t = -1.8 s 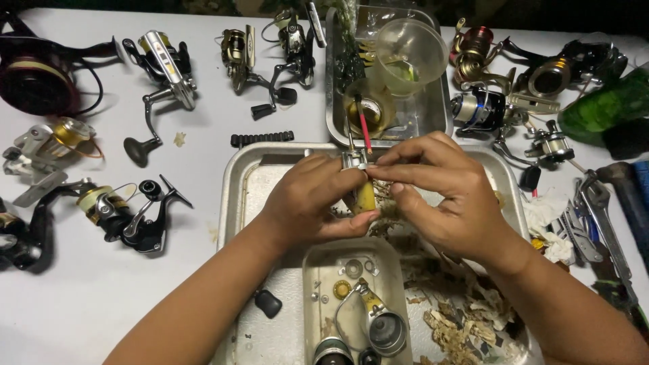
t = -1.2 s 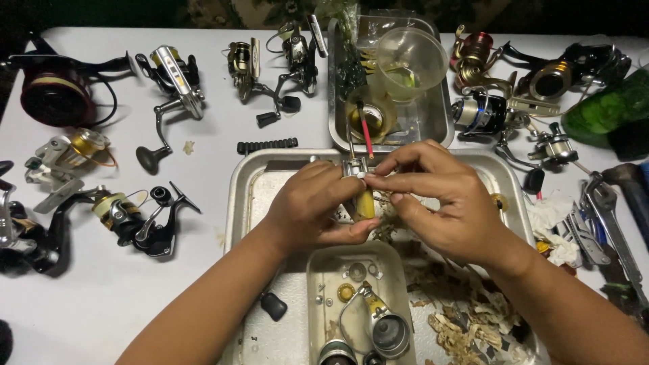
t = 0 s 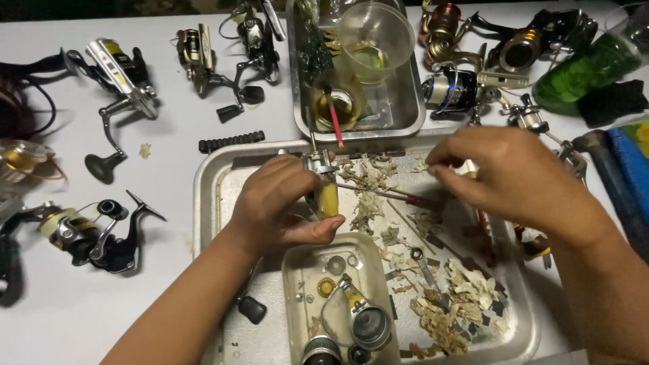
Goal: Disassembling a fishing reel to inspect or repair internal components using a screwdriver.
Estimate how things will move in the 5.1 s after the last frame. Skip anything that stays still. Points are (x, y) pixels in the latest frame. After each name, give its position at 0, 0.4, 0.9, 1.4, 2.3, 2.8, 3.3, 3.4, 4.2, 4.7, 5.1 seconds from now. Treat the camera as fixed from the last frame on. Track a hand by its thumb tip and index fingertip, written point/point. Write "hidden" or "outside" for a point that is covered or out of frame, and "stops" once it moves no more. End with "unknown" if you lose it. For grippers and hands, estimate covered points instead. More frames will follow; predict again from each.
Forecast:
long screwdriver with red and clear handle: (404, 197) (403, 198) (536, 114) (496, 170) (481, 171) (478, 172) (467, 161) (466, 164) (467, 158) (466, 150) (464, 149)
left hand: (342, 216)/(320, 186) (338, 219)/(317, 190) (342, 222)/(318, 190) (343, 225)/(326, 192) (347, 225)/(331, 191) (346, 227)/(331, 193) (348, 222)/(331, 173) (349, 223)/(332, 162) (350, 208)/(337, 154) (349, 207)/(342, 158) (349, 214)/(336, 160)
right hand: (433, 171)/(431, 168) (419, 212)/(421, 197) (599, 121)/(587, 94) (586, 168)/(560, 142) (563, 170)/(554, 136) (553, 170)/(545, 134) (546, 171)/(597, 109) (543, 163)/(590, 113) (559, 151)/(531, 132) (559, 151)/(533, 113) (557, 143)/(538, 111)

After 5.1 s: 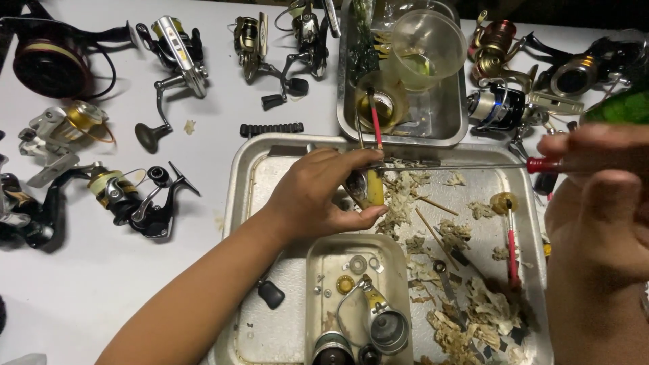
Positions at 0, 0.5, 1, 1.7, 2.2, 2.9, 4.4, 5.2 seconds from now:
yellow and silver fishing reel body: (369, 184) (369, 185) (370, 184) (370, 184) (371, 186) (370, 181) (370, 182) (294, 119)
long screwdriver with red and clear handle: (517, 165) (525, 163) (520, 160) (518, 158) (520, 166) (519, 167) (511, 162) (368, 201)
left hand: (382, 215)/(380, 160) (383, 223)/(372, 166) (383, 220)/(372, 163) (383, 218)/(372, 166) (383, 217)/(374, 166) (382, 215)/(372, 161) (382, 214)/(374, 161) (302, 143)/(284, 102)
right hand: (622, 171)/(601, 138) (627, 149)/(603, 145) (617, 162)/(596, 126) (615, 158)/(611, 121) (621, 165)/(609, 154) (610, 167)/(619, 144) (560, 175)/(639, 123) (375, 203)/(375, 197)

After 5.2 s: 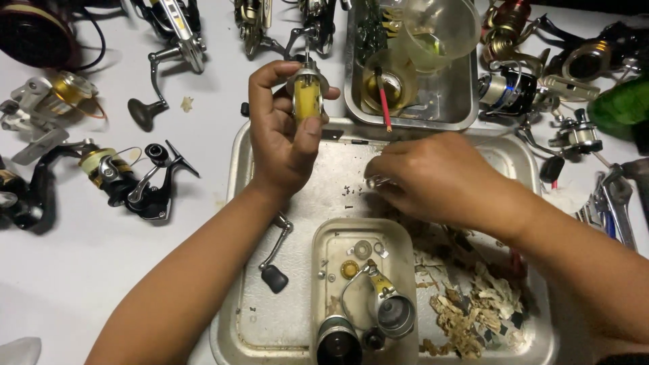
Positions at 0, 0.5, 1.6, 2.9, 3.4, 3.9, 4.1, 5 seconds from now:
yellow and silver fishing reel body: (307, 91) (307, 93) (319, 94) (360, 134) (342, 109) (371, 147) (379, 160) (381, 142)
long screwdriver with red and clear handle: (377, 182) (431, 140) (436, 143) (469, 146) (477, 146) (461, 182) (453, 175) (439, 182)
left hand: (316, 117)/(297, 73) (319, 119)/(298, 74) (334, 136)/(307, 80) (371, 176)/(349, 116) (357, 146)/(329, 96) (378, 191)/(367, 129) (387, 204)/(380, 139) (394, 171)/(385, 146)
right hand: (385, 185)/(385, 179) (358, 190)/(368, 190) (357, 191)/(360, 177) (411, 136)/(411, 131) (450, 124)/(455, 133) (405, 164)/(408, 156) (401, 168)/(399, 161) (399, 158)/(403, 150)

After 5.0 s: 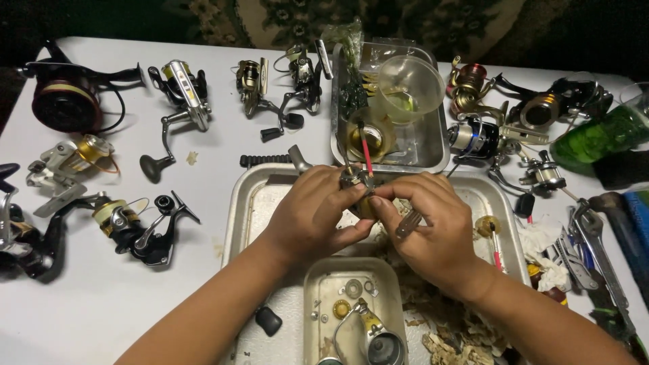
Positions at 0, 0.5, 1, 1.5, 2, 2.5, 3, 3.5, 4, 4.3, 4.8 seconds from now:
yellow and silver fishing reel body: (358, 190) (357, 191) (361, 192) (367, 198) (365, 197) (364, 189) (367, 199) (366, 204) (366, 212) (357, 209) (347, 209)
long screwdriver with red and clear handle: (410, 223) (405, 228) (423, 210) (429, 210) (427, 215) (429, 204) (433, 198) (429, 197) (433, 202) (462, 184) (534, 174)
left hand: (372, 214)/(360, 193) (374, 217)/(357, 192) (368, 231)/(352, 187) (377, 229)/(363, 197) (380, 223)/(374, 199) (377, 216)/(368, 192) (378, 233)/(372, 203) (375, 240)/(377, 209) (371, 260)/(376, 217) (368, 251)/(360, 208) (354, 245)/(347, 203)
right hand: (374, 203)/(377, 196) (372, 206)/(374, 197) (384, 204)/(379, 193) (383, 206)/(381, 201) (381, 201)/(393, 180) (382, 200)/(397, 162) (380, 202)/(401, 183) (380, 209)/(393, 196) (379, 216)/(396, 206) (414, 186)/(433, 162) (556, 160)/(532, 137)

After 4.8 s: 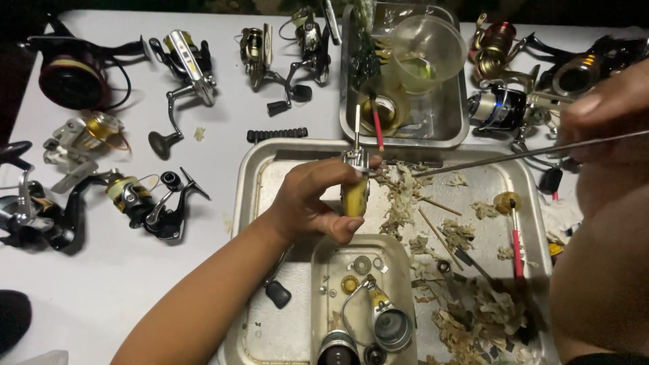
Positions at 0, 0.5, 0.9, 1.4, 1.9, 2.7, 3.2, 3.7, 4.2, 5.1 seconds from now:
yellow and silver fishing reel body: (355, 186) (355, 187) (355, 188) (357, 188) (358, 179) (359, 174) (361, 175) (359, 177) (356, 171) (356, 171)
long screwdriver with red and clear handle: (563, 147) (516, 134) (516, 136) (503, 152) (467, 152) (478, 148) (477, 131) (485, 125) (481, 132) (475, 126)
left hand: (362, 223)/(355, 179) (363, 224)/(356, 182) (364, 225)/(356, 182) (366, 220)/(359, 182) (365, 211)/(357, 152) (367, 207)/(356, 148) (371, 207)/(369, 149) (370, 204)/(368, 153) (370, 204)/(352, 138) (367, 202)/(351, 139)
right hand: (591, 131)/(564, 104) (605, 123)/(606, 57) (610, 119)/(608, 57) (510, 140)/(571, 74) (503, 149)/(585, 91) (524, 136)/(587, 89) (525, 120)/(587, 74) (571, 101)/(592, 36) (527, 112)/(591, 81) (549, 128)/(605, 41)

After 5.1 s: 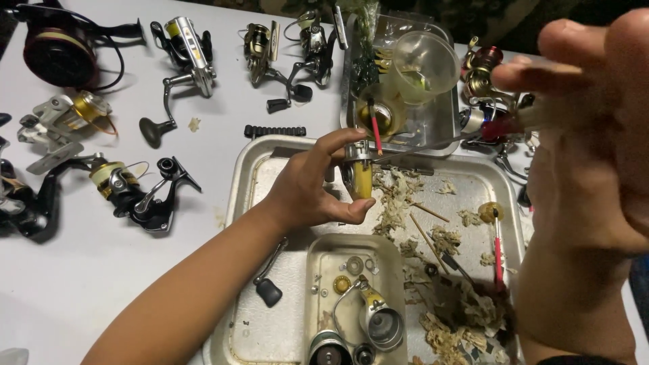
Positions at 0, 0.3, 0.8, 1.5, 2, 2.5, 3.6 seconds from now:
yellow and silver fishing reel body: (359, 171) (360, 172) (361, 171) (359, 171) (360, 172) (358, 174) (382, 190)
long screwdriver with red and clear handle: (487, 132) (484, 138) (485, 145) (484, 140) (480, 140) (478, 134) (437, 152)
left hand: (366, 203)/(358, 139) (367, 204)/(356, 139) (368, 204)/(354, 140) (366, 205)/(351, 140) (368, 204)/(352, 139) (367, 205)/(353, 140) (384, 211)/(390, 184)
right hand: (556, 137)/(612, 62) (543, 138)/(598, 90) (534, 138)/(597, 103) (537, 138)/(619, 70) (545, 135)/(614, 61) (528, 127)/(577, 68) (393, 158)/(393, 153)

